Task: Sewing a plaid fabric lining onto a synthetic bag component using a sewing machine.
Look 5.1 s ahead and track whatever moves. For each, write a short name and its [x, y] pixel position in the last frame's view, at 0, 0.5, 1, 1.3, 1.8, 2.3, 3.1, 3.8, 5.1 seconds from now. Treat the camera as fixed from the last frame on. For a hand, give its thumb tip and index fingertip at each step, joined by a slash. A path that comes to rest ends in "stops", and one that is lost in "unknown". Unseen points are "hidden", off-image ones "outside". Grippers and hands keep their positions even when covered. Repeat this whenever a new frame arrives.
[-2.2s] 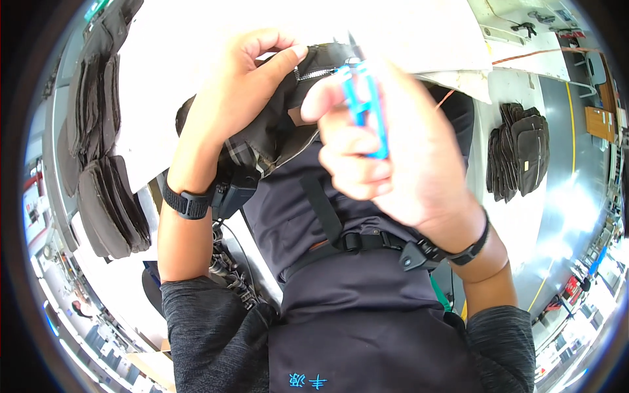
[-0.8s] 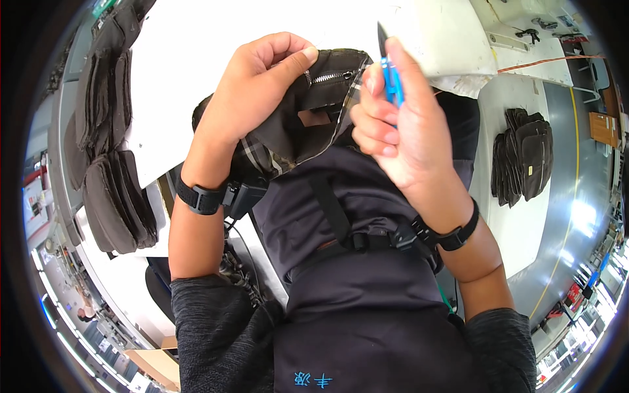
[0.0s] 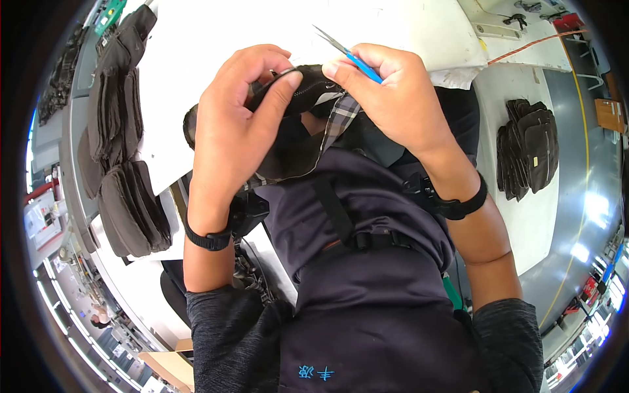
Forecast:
dark zippered bag piece with plaid lining: [293, 128] [279, 136] [275, 117] [267, 62] outside outside outside outside outside
blue thread snips on an orange cord: [358, 63] [373, 75] [395, 73] [383, 42] outside outside outside hidden hidden
left hand: [291, 78]/[285, 77] [256, 115]/[249, 103] [243, 83]/[239, 69] [230, 11]/[229, 8] outside outside outside outside outside
right hand: [331, 70]/[350, 84] [340, 78]/[350, 87] [356, 79]/[355, 70] [353, 47]/[345, 48] outside outside outside outside outside

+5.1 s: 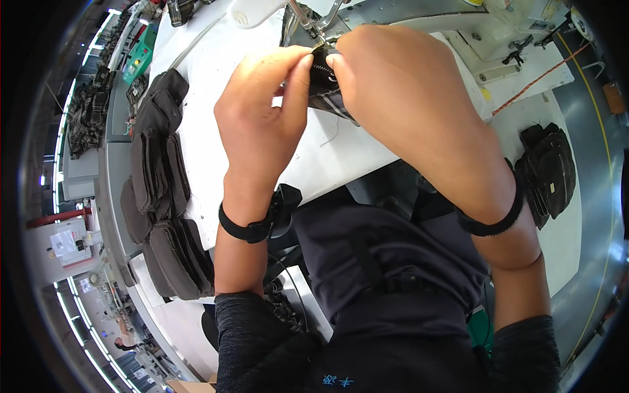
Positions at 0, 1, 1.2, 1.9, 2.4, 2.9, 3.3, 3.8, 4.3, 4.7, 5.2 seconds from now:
dark zippered bag piece with plaid lining: [320, 81] [314, 76] [322, 77] [323, 78] [337, 101] [328, 86] [326, 81] [325, 76] [329, 80] [326, 64] [314, 80]
blue thread snips on an orange cord: hidden [373, 80] [371, 81] [368, 109] [372, 84] [373, 88] [379, 86] [393, 79] [405, 74] [421, 78] [421, 78]
left hand: [308, 64]/[308, 54] [285, 73]/[285, 71] [308, 73]/[313, 54] [300, 76]/[293, 71] [331, 65]/[327, 69] [321, 51]/[313, 64] [303, 81]/[291, 68] [306, 73]/[311, 54] [309, 74]/[306, 64] [323, 76]/[329, 64] [343, 166]/[335, 161]
right hand: [336, 63]/[358, 67] [343, 80]/[334, 73] [341, 80]/[331, 69] [344, 75]/[331, 85] [345, 74]/[337, 94] [346, 83]/[332, 79] [354, 77]/[335, 86] [352, 76]/[355, 86] [396, 72]/[402, 50] [344, 93]/[337, 73] [349, 81]/[337, 79]

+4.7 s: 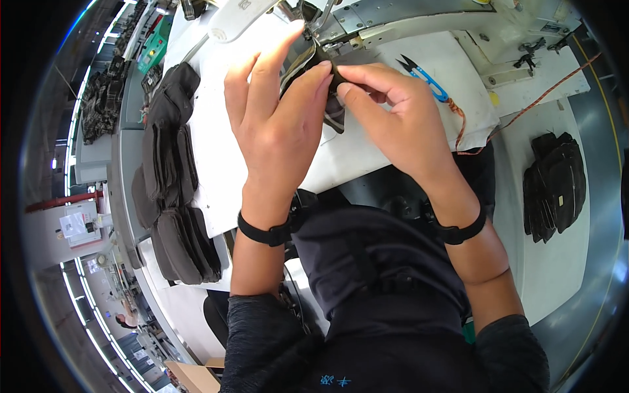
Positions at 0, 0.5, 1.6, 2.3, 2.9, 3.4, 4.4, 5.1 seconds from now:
dark zippered bag piece with plaid lining: [322, 65] [310, 81] [319, 83] [334, 92] [327, 91] [316, 80] [316, 85] [321, 85]
left hand: [320, 77]/[324, 65] [336, 167]/[327, 162] [300, 72]/[295, 57] [309, 78]/[321, 67] [310, 77]/[315, 62] [305, 123]/[297, 115] [293, 85]/[301, 63] [306, 74]/[311, 55]
right hand: [340, 93]/[335, 73] [344, 82]/[336, 79] [350, 109]/[332, 85] [350, 107]/[327, 75] [350, 106]/[325, 75] [346, 104]/[327, 73] [324, 77]/[317, 60] [327, 73]/[316, 54]

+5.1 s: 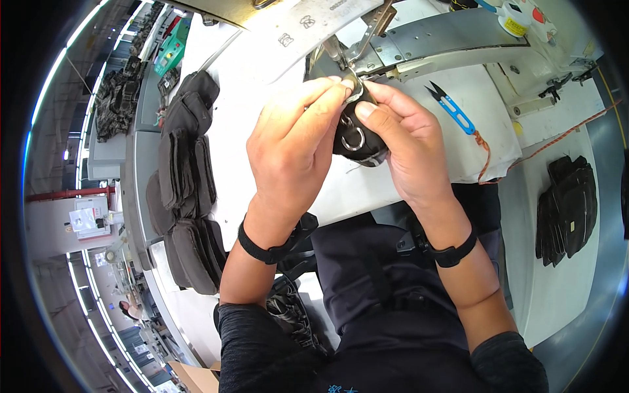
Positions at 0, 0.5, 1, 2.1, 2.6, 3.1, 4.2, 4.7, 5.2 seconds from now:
dark zippered bag piece with plaid lining: [354, 118] [347, 115] [339, 111] [326, 133] [327, 128] [335, 134] [328, 117] [326, 116] [334, 94]
left hand: [338, 104]/[345, 87] [336, 99]/[342, 84] [331, 91]/[339, 81] [327, 91]/[322, 78] [316, 99]/[332, 83] [333, 92]/[339, 80] [317, 92]/[319, 79] [320, 92]/[321, 79] [339, 110]/[342, 92]
right hand: [360, 105]/[348, 83] [358, 103]/[347, 92] [349, 101]/[353, 108] [341, 94]/[355, 95] [348, 110]/[351, 99] [354, 102]/[353, 95] [347, 115]/[351, 100] [346, 116]/[349, 107] [359, 119]/[348, 107]

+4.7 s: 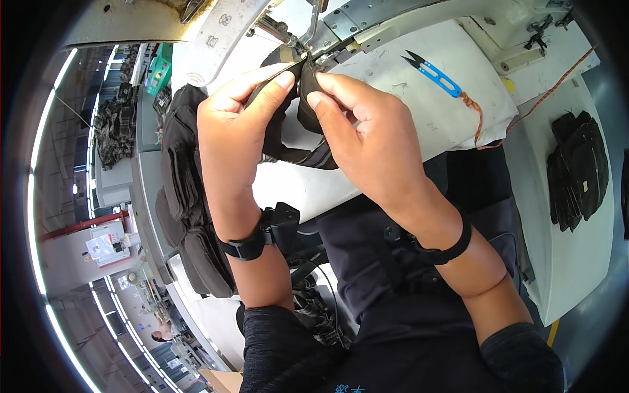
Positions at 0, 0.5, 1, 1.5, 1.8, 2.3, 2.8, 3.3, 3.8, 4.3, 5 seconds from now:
dark zippered bag piece with plaid lining: [298, 103] [300, 80] [285, 79] [262, 91] [286, 73] [287, 80] [286, 84] [293, 88] [287, 84] [314, 104] [301, 92]
left hand: [287, 81]/[288, 68] [307, 94]/[305, 76] [315, 96]/[310, 72] [319, 91]/[312, 60] [308, 102]/[304, 76] [315, 100]/[311, 82] [319, 116]/[321, 100] [320, 118]/[319, 105] [327, 115]/[322, 95] [306, 84]/[303, 68] [276, 84]/[294, 65]
right hand: [315, 99]/[319, 90] [330, 100]/[319, 90] [331, 101]/[319, 86] [332, 92]/[316, 80] [340, 109]/[328, 83] [340, 111]/[328, 96] [332, 115]/[332, 99] [344, 118]/[334, 99] [343, 109]/[333, 96] [324, 75]/[323, 75] [315, 92]/[317, 82]

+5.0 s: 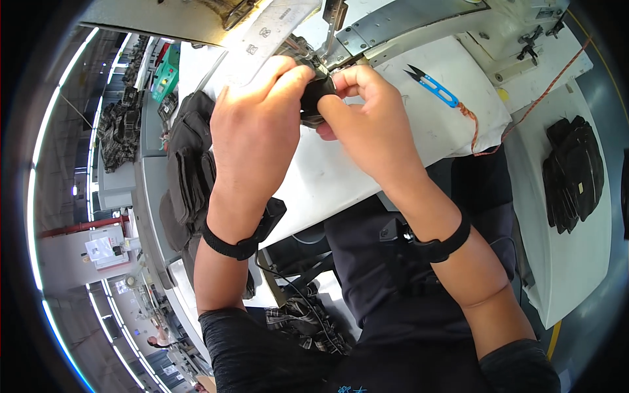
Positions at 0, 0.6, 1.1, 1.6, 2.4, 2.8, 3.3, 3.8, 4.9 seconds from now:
dark zippered bag piece with plaid lining: [313, 101] [310, 124] [321, 163] [350, 161] [310, 142] [319, 144] [305, 148] [322, 146] [292, 110]
left hand: [290, 93]/[307, 76] [296, 95]/[310, 76] [306, 100]/[309, 80] [329, 94]/[324, 88] [305, 173]/[279, 144] [304, 167]/[303, 144] [292, 174]/[298, 152] [311, 180]/[311, 158] [277, 127]/[279, 108]
right hand: [324, 101]/[327, 92] [329, 94]/[331, 87] [328, 98]/[328, 103] [338, 84]/[332, 106] [346, 118]/[335, 109] [340, 140]/[336, 112] [319, 143]/[315, 128] [359, 136]/[341, 129] [333, 90]/[328, 93]

